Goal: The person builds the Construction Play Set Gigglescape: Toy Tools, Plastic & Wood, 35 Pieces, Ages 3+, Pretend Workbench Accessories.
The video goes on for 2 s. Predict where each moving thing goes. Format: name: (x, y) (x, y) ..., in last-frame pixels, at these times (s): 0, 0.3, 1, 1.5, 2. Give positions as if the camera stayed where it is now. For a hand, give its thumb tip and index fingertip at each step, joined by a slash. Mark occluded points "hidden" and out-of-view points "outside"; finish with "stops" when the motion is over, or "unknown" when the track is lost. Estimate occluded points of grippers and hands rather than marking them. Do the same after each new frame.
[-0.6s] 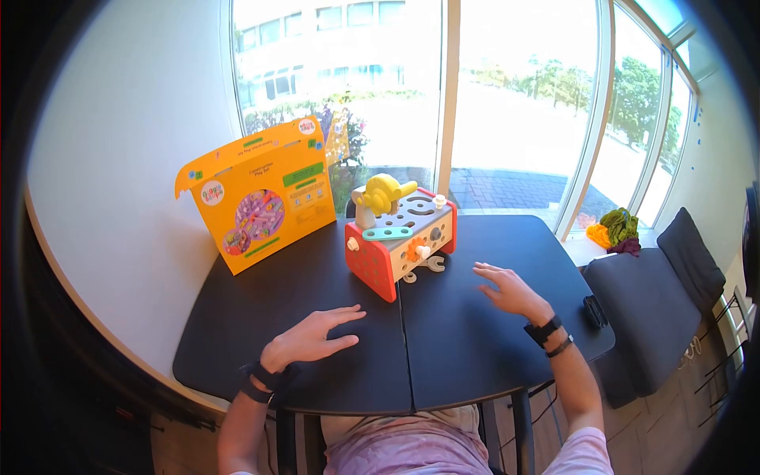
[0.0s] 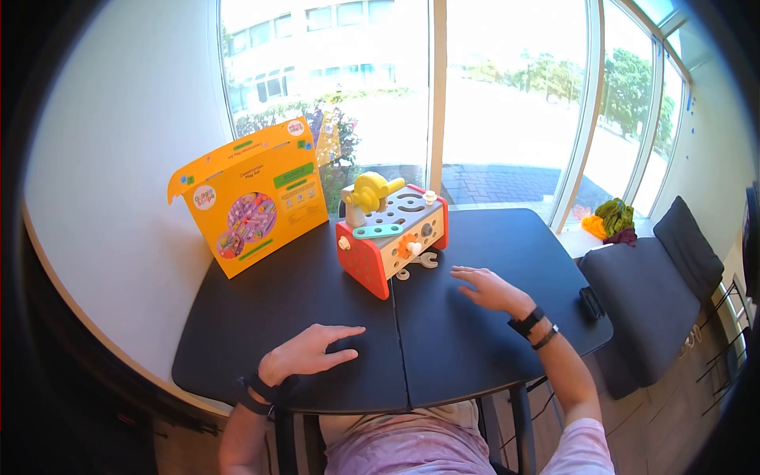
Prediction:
left hand: (356, 355)/(363, 330) (358, 357)/(366, 331) (372, 346)/(370, 300) (389, 341)/(385, 291) unknown
right hand: (461, 290)/(453, 273) (427, 286)/(415, 267) (422, 283)/(412, 263) (435, 285)/(428, 266) (443, 272)/(443, 255)

